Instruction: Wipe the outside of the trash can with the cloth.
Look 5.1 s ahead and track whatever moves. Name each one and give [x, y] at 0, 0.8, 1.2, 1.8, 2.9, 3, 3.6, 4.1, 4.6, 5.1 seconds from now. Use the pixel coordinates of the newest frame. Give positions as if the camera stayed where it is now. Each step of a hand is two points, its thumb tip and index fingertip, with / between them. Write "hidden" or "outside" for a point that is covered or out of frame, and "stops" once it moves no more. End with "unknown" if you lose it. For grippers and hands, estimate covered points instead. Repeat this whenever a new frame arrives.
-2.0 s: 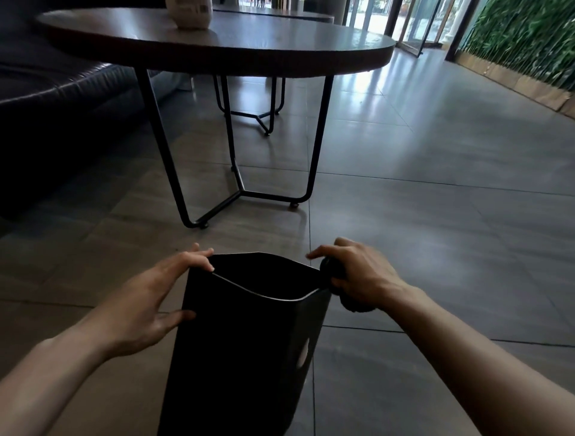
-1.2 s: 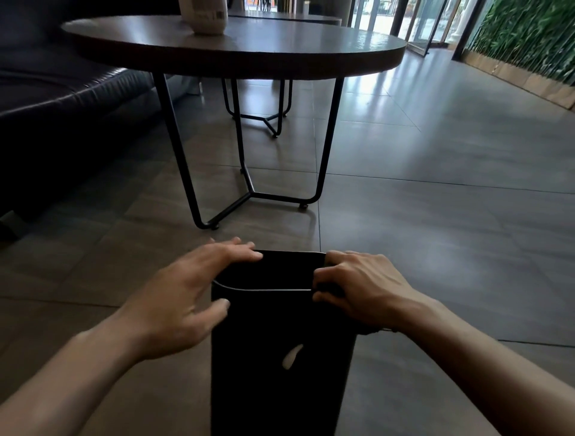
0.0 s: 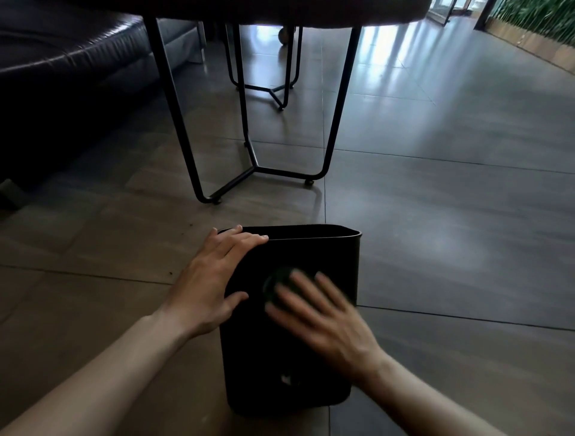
black trash can: [287, 321] [282, 322] [289, 325] [291, 323] [294, 325] [290, 327] [288, 324] [292, 326] [297, 320] [314, 323]
green cloth: [286, 286] [323, 276] [321, 272] [317, 269] [334, 245] [327, 252] [325, 288] [331, 255] [350, 299] [281, 388]
left hand: [246, 296]/[264, 232] [244, 297]/[262, 233] [247, 299]/[263, 235] [248, 298]/[263, 234] [250, 301]/[264, 236] [250, 300]/[264, 235] [249, 298]/[263, 235] [255, 301]/[260, 237] [261, 308]/[266, 242] [267, 313]/[278, 247]
right hand: [296, 320]/[272, 299] [283, 314]/[284, 264] [318, 305]/[304, 277] [326, 300]/[313, 279] [329, 277]/[329, 245] [315, 284]/[312, 249] [307, 322]/[301, 290] [334, 296]/[321, 262] [354, 340]/[347, 306] [282, 407]/[262, 408]

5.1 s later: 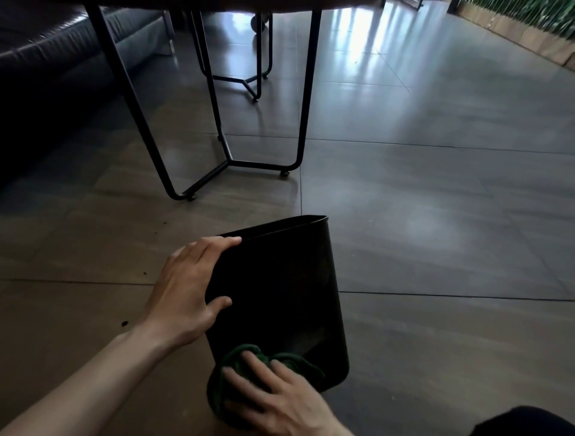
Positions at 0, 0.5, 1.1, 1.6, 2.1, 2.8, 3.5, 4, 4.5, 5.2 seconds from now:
black trash can: [277, 310] [273, 317] [277, 314] [276, 320] [276, 320] [271, 319] [278, 322] [266, 326] [249, 337] [273, 330]
green cloth: [252, 376] [299, 267] [278, 321] [321, 243] [317, 251] [314, 317] [297, 351] [426, 287] [344, 258] [337, 240]
left hand: [231, 304]/[238, 238] [231, 306]/[235, 238] [232, 307]/[241, 239] [232, 310]/[239, 242] [231, 309]/[238, 241] [233, 310]/[238, 241] [236, 310]/[246, 242] [205, 317]/[221, 245] [181, 320]/[189, 270] [257, 280]/[260, 216]
right hand: [252, 394]/[233, 396] [303, 299]/[288, 279] [265, 354]/[246, 343] [333, 275]/[322, 251] [324, 285]/[315, 254] [300, 367]/[303, 329] [284, 369]/[281, 376] [425, 255]/[419, 252] [336, 273]/[320, 244] [309, 242]/[320, 233]

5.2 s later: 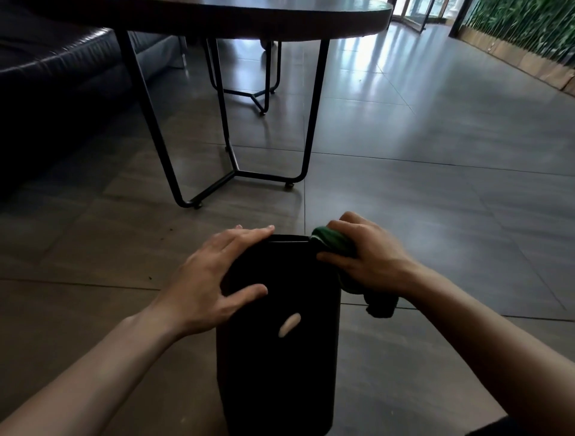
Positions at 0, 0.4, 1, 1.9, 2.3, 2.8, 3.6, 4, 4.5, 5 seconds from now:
black trash can: [279, 337] [266, 334] [261, 334] [264, 334] [260, 331] [264, 329] [263, 330] [263, 327] [264, 327] [258, 331]
green cloth: [341, 252] [280, 289] [276, 293] [280, 255] [280, 293] [282, 272] [251, 348] [274, 366] [270, 364] [268, 309]
left hand: [265, 288]/[271, 227] [249, 270]/[258, 224] [238, 269]/[244, 226] [237, 280]/[245, 233] [236, 276]/[244, 230] [234, 274]/[240, 229] [229, 281]/[236, 235] [230, 281]/[236, 234] [232, 282]/[238, 236] [229, 280]/[234, 233]
right hand: [315, 253]/[325, 245] [249, 347]/[250, 295] [260, 330]/[247, 315] [294, 273]/[283, 256] [273, 333]/[272, 301] [276, 296]/[272, 271] [262, 358]/[245, 350] [265, 400]/[241, 397] [260, 394]/[238, 383] [262, 347]/[251, 327]

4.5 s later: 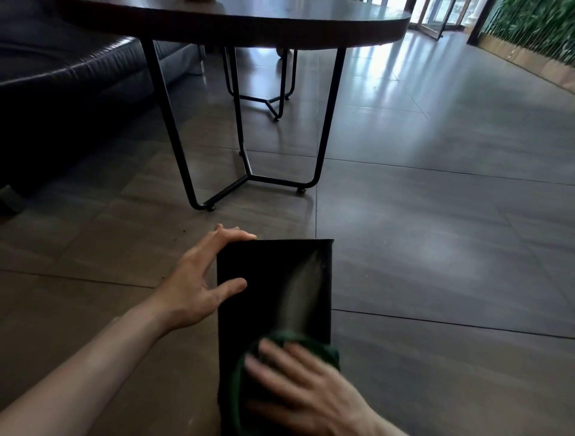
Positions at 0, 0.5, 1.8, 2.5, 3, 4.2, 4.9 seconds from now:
black trash can: [275, 331] [269, 335] [268, 332] [268, 334] [275, 334] [258, 340] [234, 345]
green cloth: [279, 369] [278, 313] [298, 262] [327, 338] [319, 315] [347, 359] [322, 372]
left hand: [244, 284]/[252, 240] [241, 282]/[249, 237] [237, 284]/[239, 238] [235, 288]/[237, 242] [246, 292]/[251, 244] [217, 291]/[224, 249] [207, 253]/[200, 257]
right hand: [268, 399]/[246, 386] [271, 352]/[262, 330] [291, 299]/[286, 275] [299, 375]/[294, 341] [311, 343]/[306, 319] [347, 344]/[344, 331] [324, 356]/[316, 345]

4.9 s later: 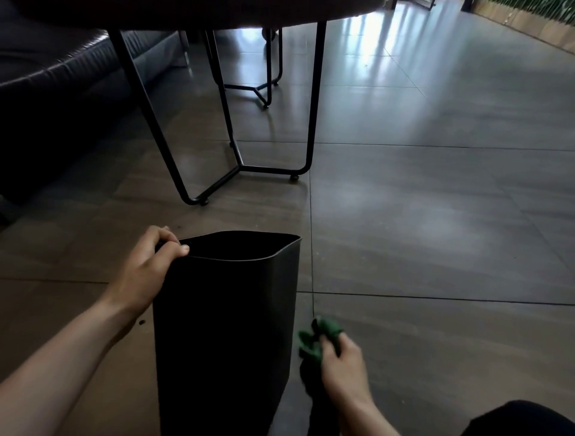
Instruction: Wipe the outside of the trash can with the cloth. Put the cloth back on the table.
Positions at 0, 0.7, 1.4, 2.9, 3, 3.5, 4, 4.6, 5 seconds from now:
black trash can: [225, 334] [219, 333] [236, 320] [277, 278] [277, 279] [281, 283] [276, 298] stops
green cloth: [318, 355] [329, 291] [315, 335] [325, 227] [324, 226] [327, 231] [312, 224] hidden hidden
left hand: [190, 246]/[185, 251] [134, 262]/[144, 239] [137, 259]/[156, 276] [226, 246]/[185, 214] [226, 247]/[187, 216] [225, 248]/[189, 217] [331, 271]/[319, 152] unknown
right hand: [319, 339]/[311, 329] [341, 285]/[335, 274] [301, 267]/[300, 277] [316, 235]/[320, 206] [314, 235]/[317, 207] [336, 262]/[320, 211] [304, 253]/[306, 176] unknown

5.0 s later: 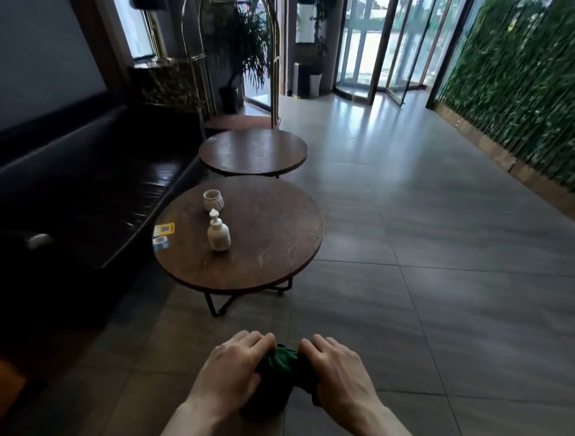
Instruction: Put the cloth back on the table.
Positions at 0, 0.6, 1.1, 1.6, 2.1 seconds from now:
green cloth: [286, 367] [256, 278] [268, 243] [284, 223] [282, 240]
left hand: [259, 370]/[275, 346] [238, 280]/[244, 266] [253, 242]/[257, 230] [271, 226]/[277, 217] [280, 240]/[274, 229]
right hand: [317, 398]/[307, 369] [259, 284]/[269, 272] [282, 241]/[278, 235] [297, 228]/[292, 221] [292, 252]/[287, 240]

